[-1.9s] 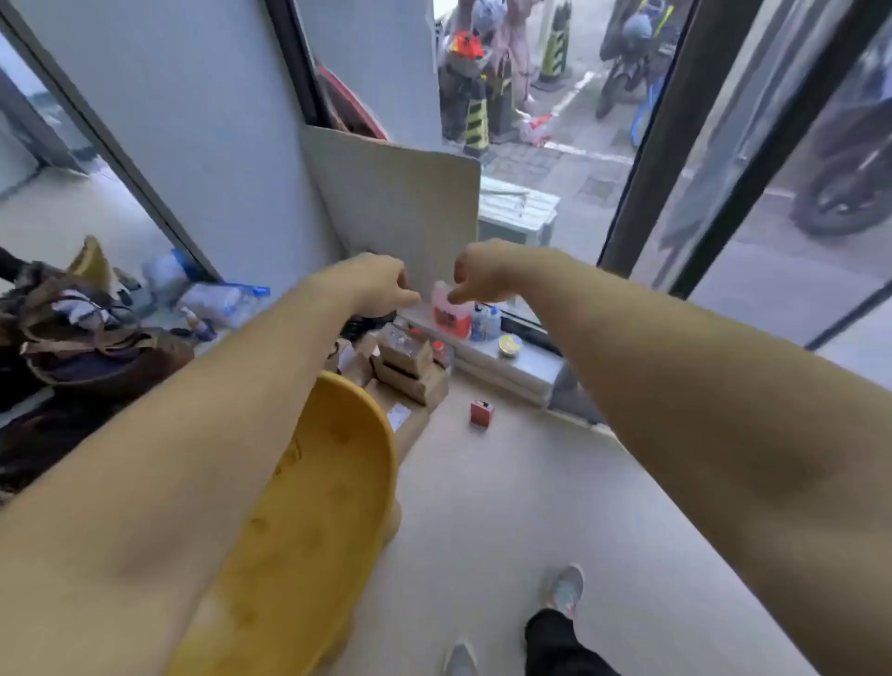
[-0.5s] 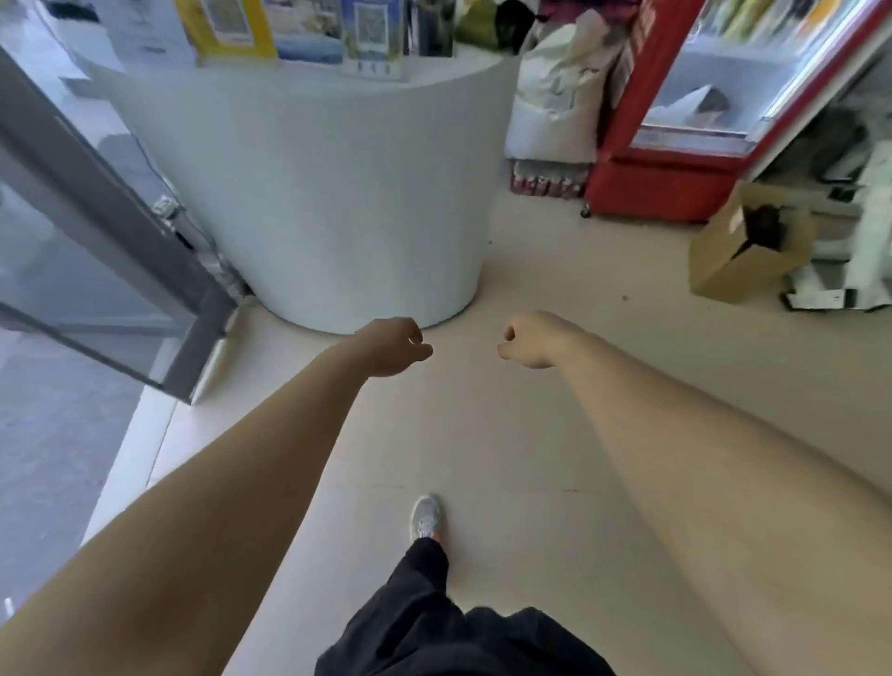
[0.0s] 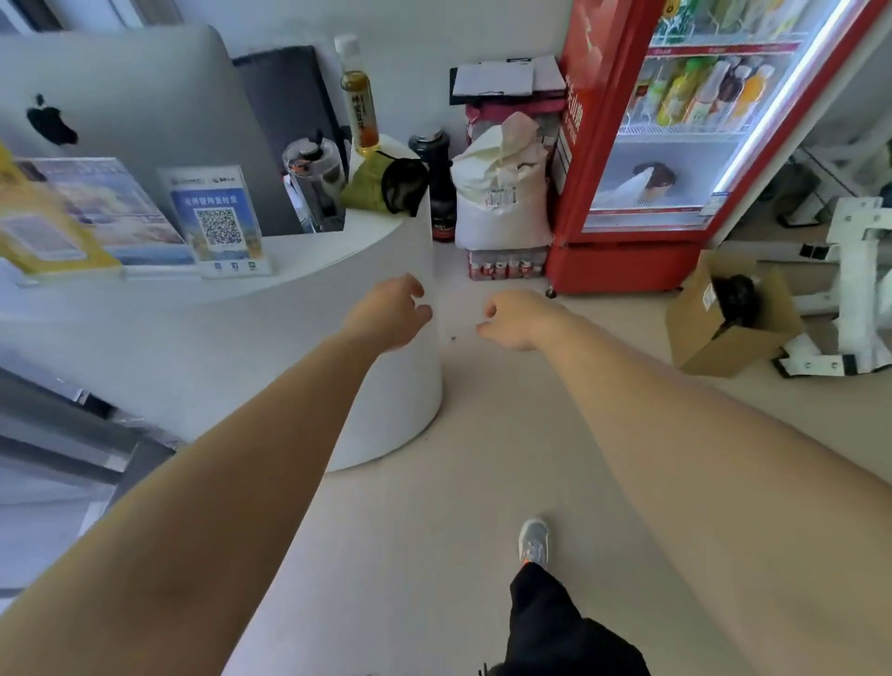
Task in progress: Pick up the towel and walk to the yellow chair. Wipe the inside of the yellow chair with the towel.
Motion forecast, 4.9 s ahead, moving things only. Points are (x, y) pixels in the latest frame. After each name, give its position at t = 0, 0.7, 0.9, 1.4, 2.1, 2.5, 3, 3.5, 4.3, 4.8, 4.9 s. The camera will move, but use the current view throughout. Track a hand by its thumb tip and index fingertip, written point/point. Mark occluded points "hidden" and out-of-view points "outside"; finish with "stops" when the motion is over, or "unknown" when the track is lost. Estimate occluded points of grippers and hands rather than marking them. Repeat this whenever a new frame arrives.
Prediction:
green and gray towel with black trim: (387, 184) (390, 173) (390, 174) (419, 206) (649, 603) outside hidden hidden hidden hidden hidden
left hand: (426, 308)/(418, 294) (394, 183)/(378, 185) (381, 176)/(377, 179) (369, 187)/(369, 182) outside/(764, 671) outside unknown
right hand: (481, 328)/(489, 323) (407, 173)/(405, 169) (398, 160)/(408, 167) (369, 178)/(380, 188) outside/(636, 629) outside unknown

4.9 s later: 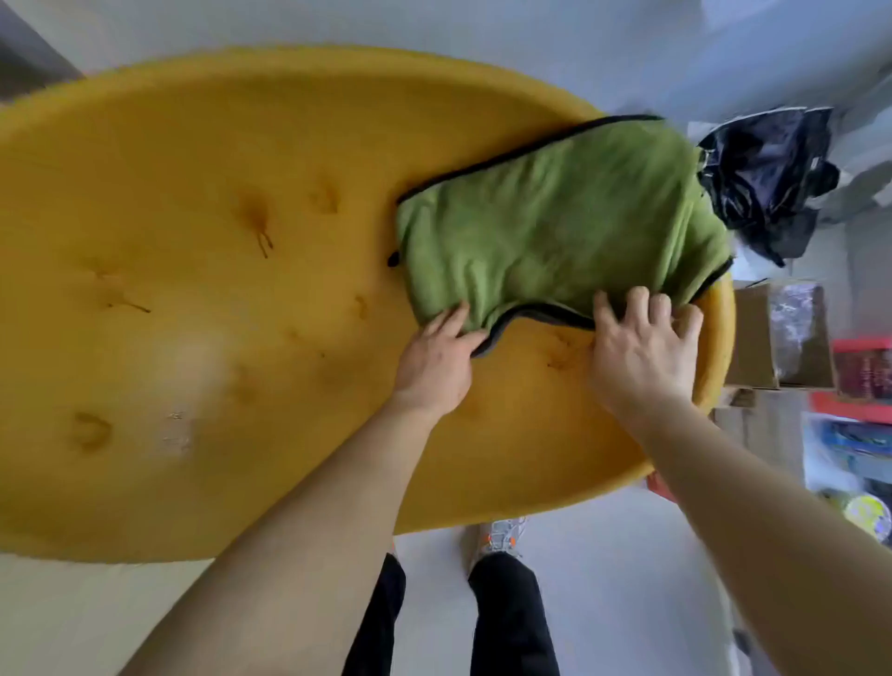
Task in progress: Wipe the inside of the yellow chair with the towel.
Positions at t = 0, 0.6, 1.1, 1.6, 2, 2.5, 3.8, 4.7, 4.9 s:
green and gray towel with black trim: (557, 226) (530, 261) (493, 420) (499, 405) (549, 264) (493, 415) (353, 446) (253, 456) (36, 421)
left hand: (458, 355)/(483, 334) (516, 299)/(500, 255) (489, 451)/(488, 404) (498, 454)/(491, 408) (555, 302)/(520, 258) (471, 460)/(484, 424) (311, 501)/(331, 460) outside outside
right hand: (601, 339)/(610, 310) (545, 241)/(537, 189) (514, 422)/(500, 377) (536, 454)/(533, 401) (579, 266)/(565, 208) (507, 457)/(506, 408) (349, 493)/(350, 445) (196, 456)/(224, 410) outside/(25, 344)

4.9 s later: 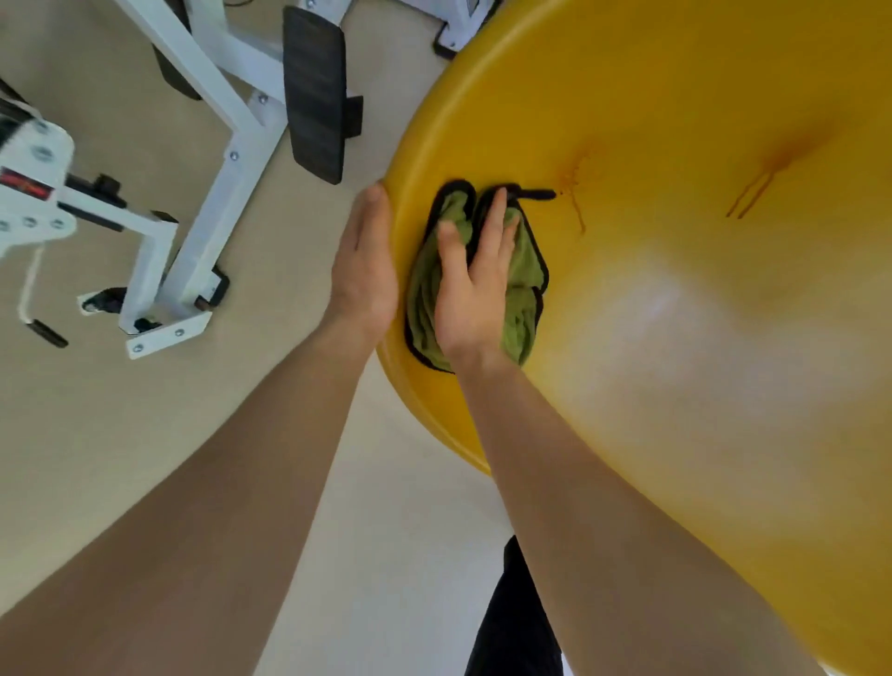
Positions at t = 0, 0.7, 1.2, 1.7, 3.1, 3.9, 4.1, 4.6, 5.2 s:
green and gray towel with black trim: (477, 276) (515, 226) (533, 160) (589, 421) (616, 287) (696, 370) outside (742, 376) outside
left hand: (374, 185)/(391, 177) (371, 188)/(405, 190) (370, 188)/(403, 197) (558, 291)/(566, 254) (543, 109)/outside (667, 294)/(686, 276) (769, 206)/(828, 121) (732, 404)/(747, 371) outside
right hand: (446, 228)/(503, 191) (500, 185)/(546, 147) (521, 99)/(577, 71) (609, 365)/(624, 356) (617, 289)/(622, 261) (716, 339)/(712, 305) outside (745, 422)/(767, 367) outside

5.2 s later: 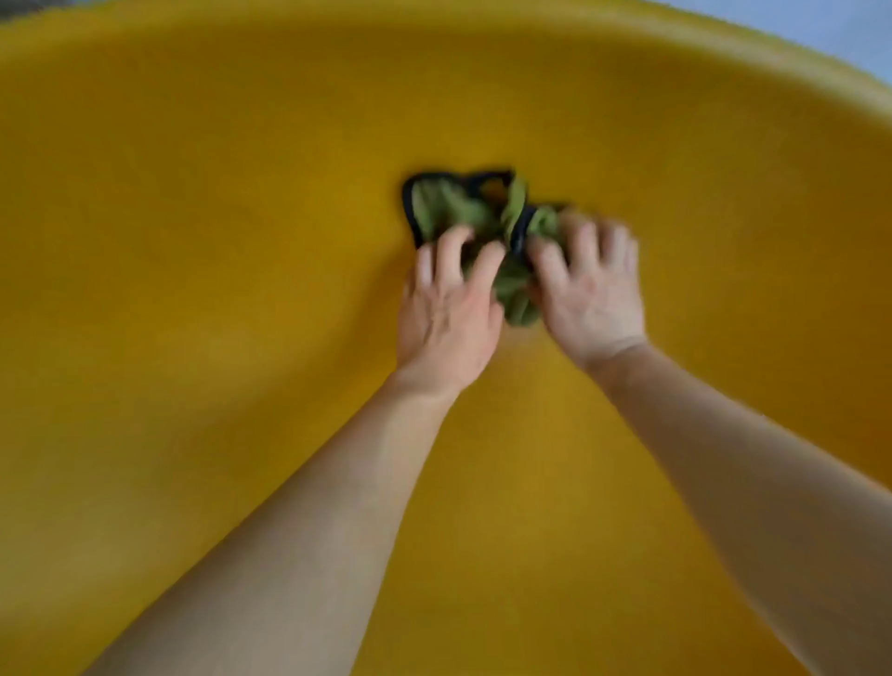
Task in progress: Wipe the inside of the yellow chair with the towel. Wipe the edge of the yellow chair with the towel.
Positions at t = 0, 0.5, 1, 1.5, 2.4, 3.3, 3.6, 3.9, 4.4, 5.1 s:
green and gray towel with black trim: (495, 237) (409, 181) (405, 413) (502, 378) (355, 544) outside outside outside outside outside
left hand: (488, 303)/(490, 255) (365, 192)/(358, 169) (386, 420)/(392, 410) (479, 410)/(491, 388) outside outside outside outside outside outside
right hand: (551, 264)/(543, 239) (424, 181)/(413, 158) (454, 418)/(433, 393) (538, 411)/(546, 388) (325, 597)/(372, 518) outside outside outside/(13, 465) outside outside

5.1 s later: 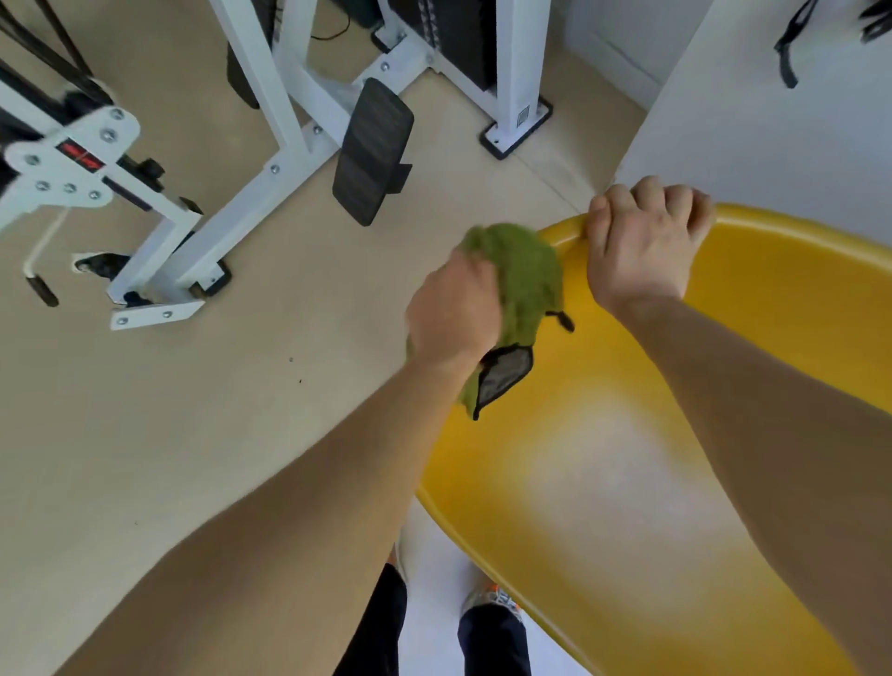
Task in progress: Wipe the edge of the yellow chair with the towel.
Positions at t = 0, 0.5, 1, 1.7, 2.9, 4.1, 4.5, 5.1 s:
green and gray towel with black trim: (505, 307) (472, 340) (579, 272) (694, 255) outside outside outside outside
left hand: (472, 246)/(469, 261) (409, 311)/(427, 326) (587, 190)/(562, 228) (706, 174)/(660, 218) outside outside outside outside
right hand: (613, 198)/(621, 213) (612, 199)/(614, 215) outside outside/(884, 269) outside outside outside outside

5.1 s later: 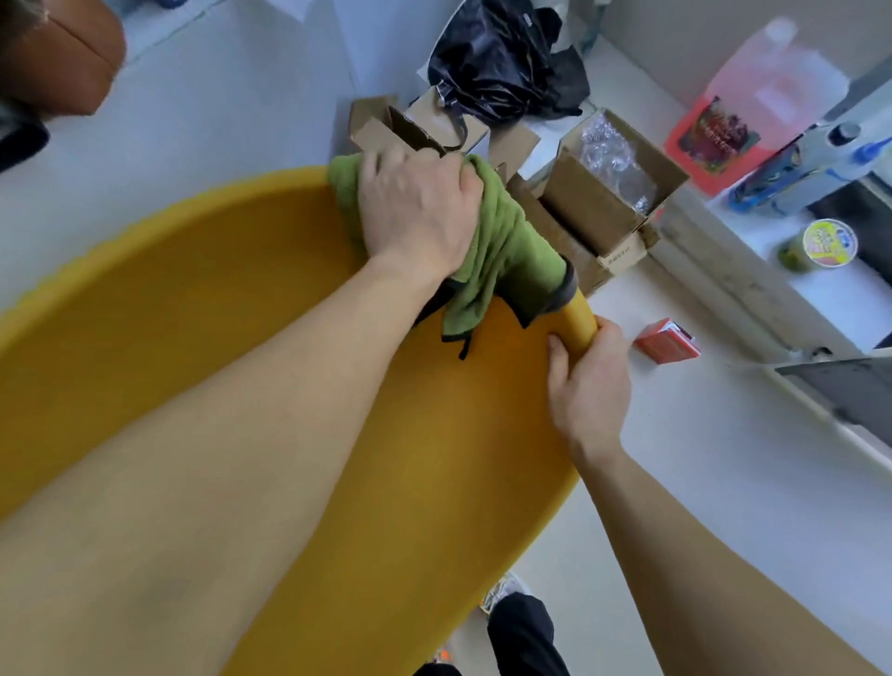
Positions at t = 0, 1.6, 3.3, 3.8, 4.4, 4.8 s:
green and gray towel with black trim: (474, 244) (477, 509) outside outside outside outside
left hand: (462, 162)/(439, 204) (470, 539)/(491, 500) outside outside outside outside
right hand: (557, 336)/(584, 325) (525, 514)/(539, 513) (396, 666)/(401, 660) outside outside outside

